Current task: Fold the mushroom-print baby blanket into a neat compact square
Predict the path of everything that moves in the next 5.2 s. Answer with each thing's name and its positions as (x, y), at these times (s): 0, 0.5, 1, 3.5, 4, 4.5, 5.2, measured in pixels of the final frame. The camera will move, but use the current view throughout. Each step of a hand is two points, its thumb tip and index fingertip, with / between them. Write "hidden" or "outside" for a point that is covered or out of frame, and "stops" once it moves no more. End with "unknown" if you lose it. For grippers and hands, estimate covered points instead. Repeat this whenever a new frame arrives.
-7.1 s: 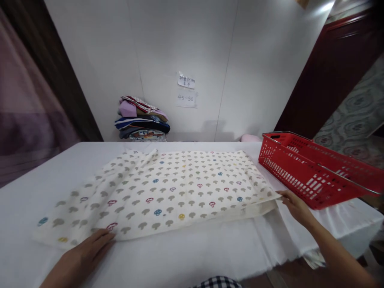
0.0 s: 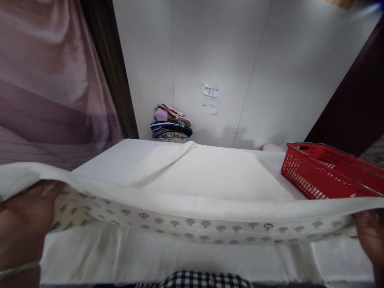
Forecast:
white mushroom-print baby blanket: hidden hidden (200, 163) (200, 180) (210, 179) stops

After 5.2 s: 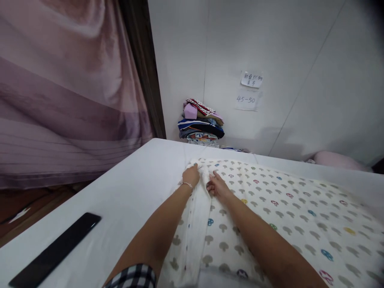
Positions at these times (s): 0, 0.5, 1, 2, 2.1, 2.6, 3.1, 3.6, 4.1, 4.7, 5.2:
white mushroom-print baby blanket: (264, 212) (269, 217) (287, 229) (291, 232) (292, 233) (296, 237) (296, 240) (294, 235) (293, 235) (294, 237) (295, 238)
left hand: (196, 172)/(197, 166) (193, 177)/(192, 174) (211, 200)/(212, 195) (219, 207)/(219, 209) (218, 208)/(218, 210) (216, 209)/(217, 211) (217, 216)/(218, 213) (214, 211)/(213, 213) (209, 208)/(208, 207) (214, 216)/(217, 211) (222, 224)/(218, 205)
right hand: (209, 174)/(211, 171) (212, 193)/(210, 186) (215, 250)/(208, 239) (225, 224)/(223, 209) (225, 227)/(226, 207) (222, 243)/(223, 217) (220, 248)/(217, 224) (227, 222)/(223, 205) (227, 218)/(225, 216) (227, 207)/(217, 194) (227, 204)/(223, 205)

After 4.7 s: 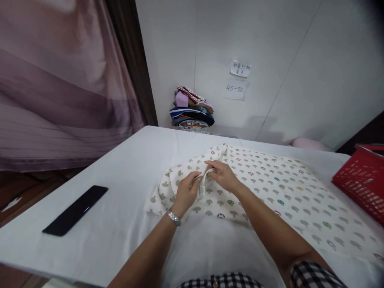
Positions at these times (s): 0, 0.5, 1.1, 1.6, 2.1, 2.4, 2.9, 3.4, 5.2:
white mushroom-print baby blanket: (253, 186) (253, 187) (252, 189) (245, 191) (241, 190) (236, 191) (229, 194) (233, 196) (207, 180)
left hand: (200, 178)/(203, 176) (206, 184)/(203, 172) (196, 182)/(200, 172) (187, 173)/(189, 161) (173, 188)/(172, 170) (140, 204)/(150, 196) (103, 230)/(111, 228) (105, 238)/(112, 240) unknown
right hand: (210, 173)/(203, 164) (211, 171)/(207, 172) (206, 173)/(204, 175) (217, 146)/(216, 148) (226, 118)/(227, 124) (226, 122)/(227, 127) (225, 128)/(226, 133) (218, 146)/(219, 150) (179, 123)/(186, 125)

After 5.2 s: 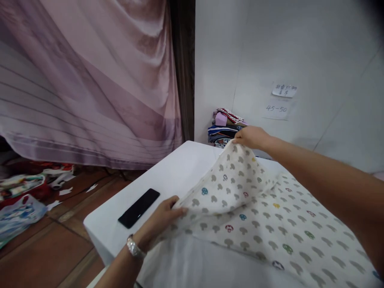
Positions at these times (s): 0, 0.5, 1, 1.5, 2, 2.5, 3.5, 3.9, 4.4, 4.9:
white mushroom-print baby blanket: (267, 206) (237, 189) (238, 188) (254, 200) (265, 208) (270, 201) (266, 200) (259, 199) (259, 203) (258, 204)
right hand: (232, 141)/(237, 143) (200, 145)/(199, 145) (199, 172)/(199, 166) (252, 178)/(251, 175) (281, 196)/(277, 190) outside (368, 197)/(358, 195) (339, 191)/(332, 189) (336, 190)/(330, 190) (333, 185)/(330, 185)

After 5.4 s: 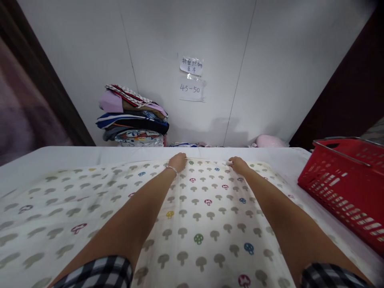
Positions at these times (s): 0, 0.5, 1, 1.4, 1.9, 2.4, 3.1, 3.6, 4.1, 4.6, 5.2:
white mushroom-print baby blanket: (172, 211) (172, 212) (173, 212) (174, 212) (174, 211) (177, 211) (185, 209) (188, 211) (187, 211) (188, 213) (190, 212)
left hand: (186, 159)/(186, 159) (185, 160)/(188, 156) (185, 166)/(188, 163) (184, 163)/(186, 163) (186, 165)/(188, 160) (169, 176)/(167, 170) (113, 173)/(118, 174) (115, 165)/(120, 166) (119, 167)/(123, 166) (120, 167)/(121, 168) (119, 164)/(120, 165)
right hand: (230, 165)/(229, 163) (233, 160)/(230, 159) (220, 164)/(216, 161) (217, 164)/(215, 164) (217, 161)/(215, 160) (195, 173)/(196, 167) (156, 191)/(162, 180) (156, 192)/(162, 180) (171, 163)/(170, 162) (170, 160)/(171, 159) (168, 160)/(170, 162)

